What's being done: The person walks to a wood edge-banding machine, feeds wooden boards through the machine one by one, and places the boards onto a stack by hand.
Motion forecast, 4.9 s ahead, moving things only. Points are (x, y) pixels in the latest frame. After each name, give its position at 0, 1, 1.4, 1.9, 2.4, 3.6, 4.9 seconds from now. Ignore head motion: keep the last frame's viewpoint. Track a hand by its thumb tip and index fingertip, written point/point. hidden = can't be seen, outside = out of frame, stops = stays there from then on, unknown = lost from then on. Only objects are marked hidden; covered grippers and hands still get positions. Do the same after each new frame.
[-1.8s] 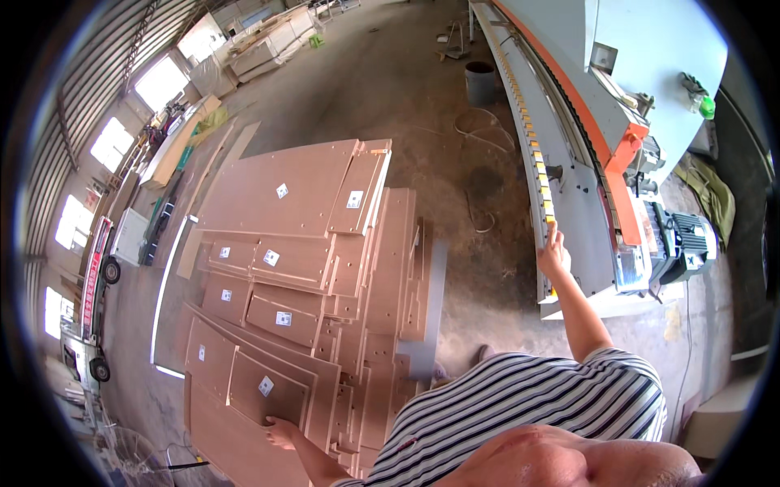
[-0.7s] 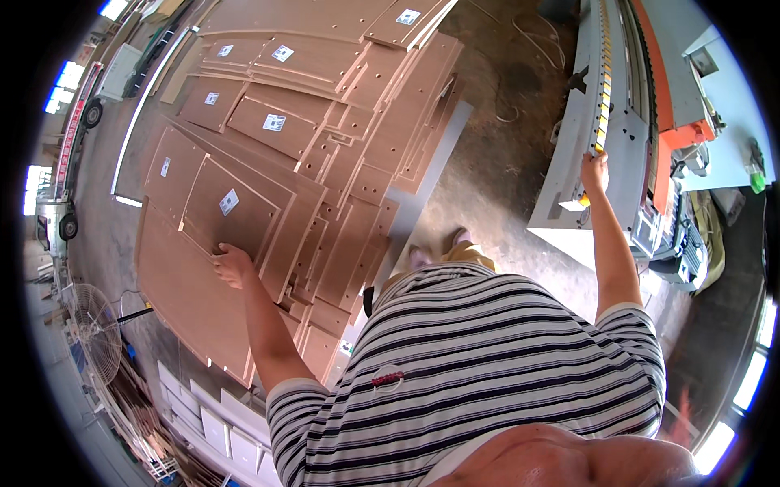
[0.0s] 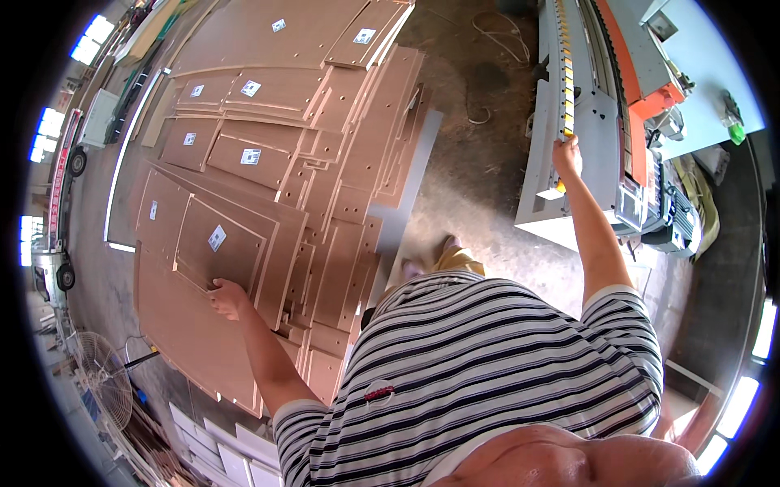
small brown rectangular board: hidden hidden hidden (612, 20) (612, 20) (619, 89) (201, 144)
left hand: (215, 280)/(213, 293) (215, 280)/(212, 294) (215, 280)/(214, 292) (215, 281)/(214, 293) (218, 270)/(204, 273) (266, 244)/(234, 254) (202, 154)/(214, 157)
right hand: (559, 139)/(570, 139) (558, 139)/(570, 139) (557, 140)/(571, 140) (555, 140)/(568, 141) (556, 146)/(569, 142) (594, 99)/(589, 102) (418, 175)/(411, 181)

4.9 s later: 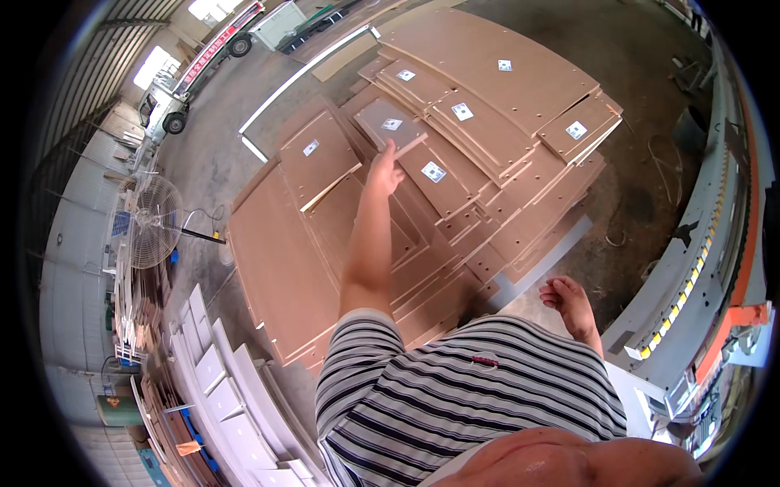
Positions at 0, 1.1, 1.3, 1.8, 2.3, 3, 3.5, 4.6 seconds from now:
medium brown board with label: (351, 224) (430, 184) (437, 181) (453, 168) stops
large brown board with drilled holes: hidden (737, 192) (737, 192) (737, 192) (737, 192) (720, 289) (706, 331) (387, 237)
left hand: (391, 140)/(397, 147) (420, 195)/(390, 196) (435, 193)/(408, 191) (459, 222)/(448, 193) (454, 209)/(443, 185) (493, 313)/(492, 299) (510, 310)/(510, 300) (363, 280)/(332, 272)
right hand: (558, 282)/(550, 283) (554, 301)/(548, 302) (563, 302)/(556, 304) (606, 298)/(597, 298) (691, 321)/(688, 317) (701, 316)/(697, 312) (677, 350)/(676, 348) (466, 250)/(454, 255)

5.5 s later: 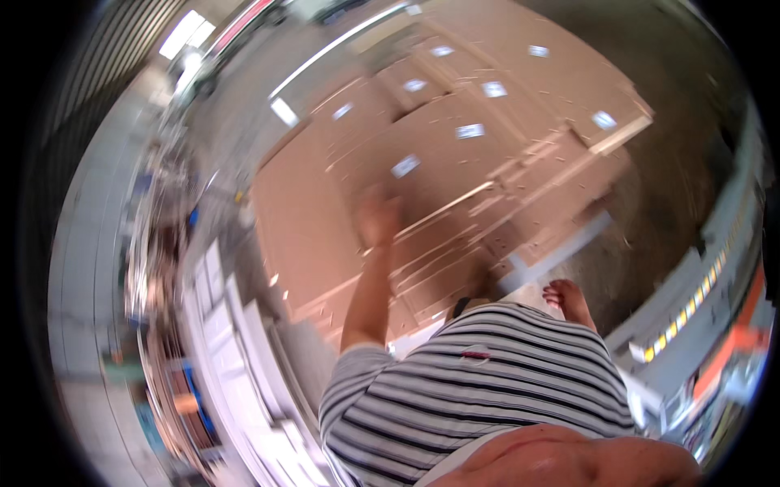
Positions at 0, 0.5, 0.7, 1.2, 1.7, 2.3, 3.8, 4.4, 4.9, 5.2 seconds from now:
small narrow brown board: hidden hidden hidden hidden hidden (728, 298) (395, 86) stops
short wide brown board: hidden hidden hidden hidden hidden hidden hidden hidden (720, 290) (704, 300)
left hand: (395, 198)/(381, 185) (350, 207)/(334, 213) (346, 211)/(331, 219) (415, 188)/(396, 177) (430, 188)/(413, 175) (441, 221)/(441, 206) (390, 94)/(395, 101) (517, 239)/(519, 233) (518, 282)/(519, 279) (533, 285)/(532, 286)
right hand: (558, 282)/(552, 284) (549, 290)/(544, 291) (561, 279)/(556, 279) (662, 308)/(687, 305) (660, 307)/(681, 306) (707, 295)/(704, 296) (569, 284)/(563, 283) (696, 298)/(692, 297) (709, 302)/(708, 298) (694, 305)/(692, 299)

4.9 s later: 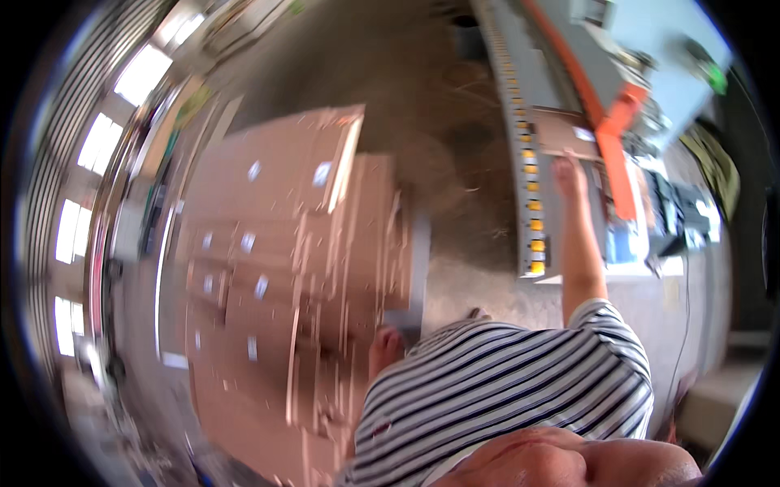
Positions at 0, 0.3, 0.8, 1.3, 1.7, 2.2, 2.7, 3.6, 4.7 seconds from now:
short wide brown board: (568, 134) (567, 156) (337, 277) (223, 299) (214, 281) (208, 271) stops
brown board with notched corner: hidden hidden hidden hidden hidden hidden hidden (558, 66) (579, 132)
left hand: (394, 335)/(396, 331) (399, 331)/(402, 330) (371, 322)/(374, 312) (240, 316)/(242, 312) (224, 293)/(218, 309) (229, 292)/(217, 290) (232, 287)/(219, 290) (408, 333)/(405, 316) (407, 340)/(405, 325)
right hand: (570, 154)/(566, 153) (563, 171)/(558, 168) (389, 279)/(378, 269) (370, 308)/(368, 312) (420, 298)/(417, 301) (451, 318)/(449, 321) (501, 311)/(498, 314) (550, 254)/(544, 256) (579, 158)/(574, 157)

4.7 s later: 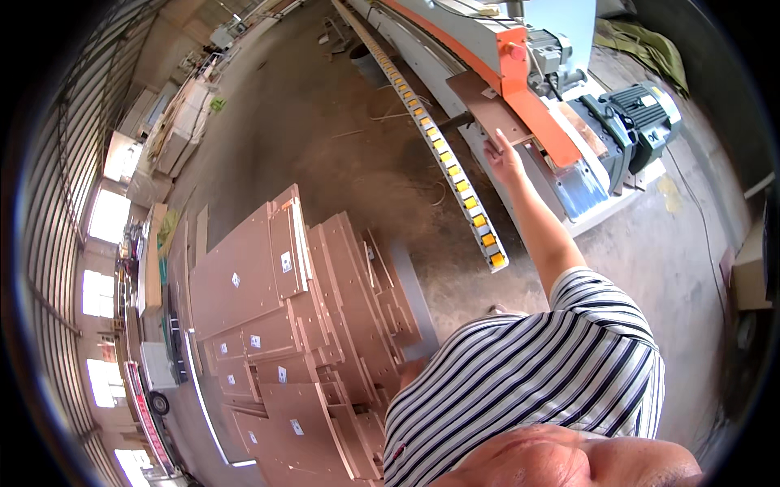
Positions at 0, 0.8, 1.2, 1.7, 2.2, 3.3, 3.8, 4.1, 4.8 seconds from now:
brown board with notched corner: (487, 107) (447, 208) (324, 384) outside outside outside stops
left hand: (424, 372)/(418, 359) (413, 351)/(418, 341) (371, 389)/(364, 378) outside outside outside (342, 479)/(334, 481) (339, 473)/(331, 472) (333, 464)/(324, 468)
right hand: (497, 133)/(495, 133) (495, 257)/(484, 254) (406, 361)/(390, 355) (400, 399)/(400, 399) (391, 418)/(395, 420) (408, 384)/(409, 385) (423, 380)/(425, 380) stops

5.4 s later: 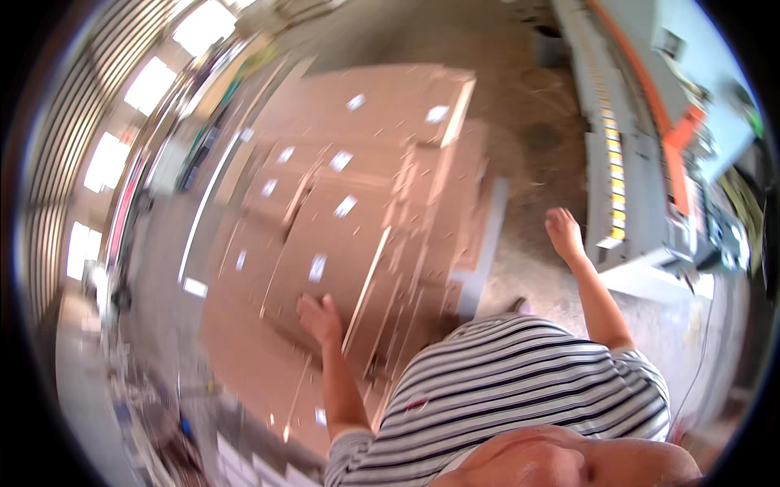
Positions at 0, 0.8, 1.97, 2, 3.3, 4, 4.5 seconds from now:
left hand: (326, 297)/(304, 296) (322, 265)/(304, 266) (317, 272)/(304, 272) (317, 272)/(305, 272) (325, 265)/(309, 264) stops
right hand: (551, 222)/(552, 216) (607, 197)/(621, 197) (609, 194)/(617, 202) (610, 195)/(618, 202) (615, 191)/(623, 198) (607, 201)/(621, 200) (607, 196)/(621, 202)

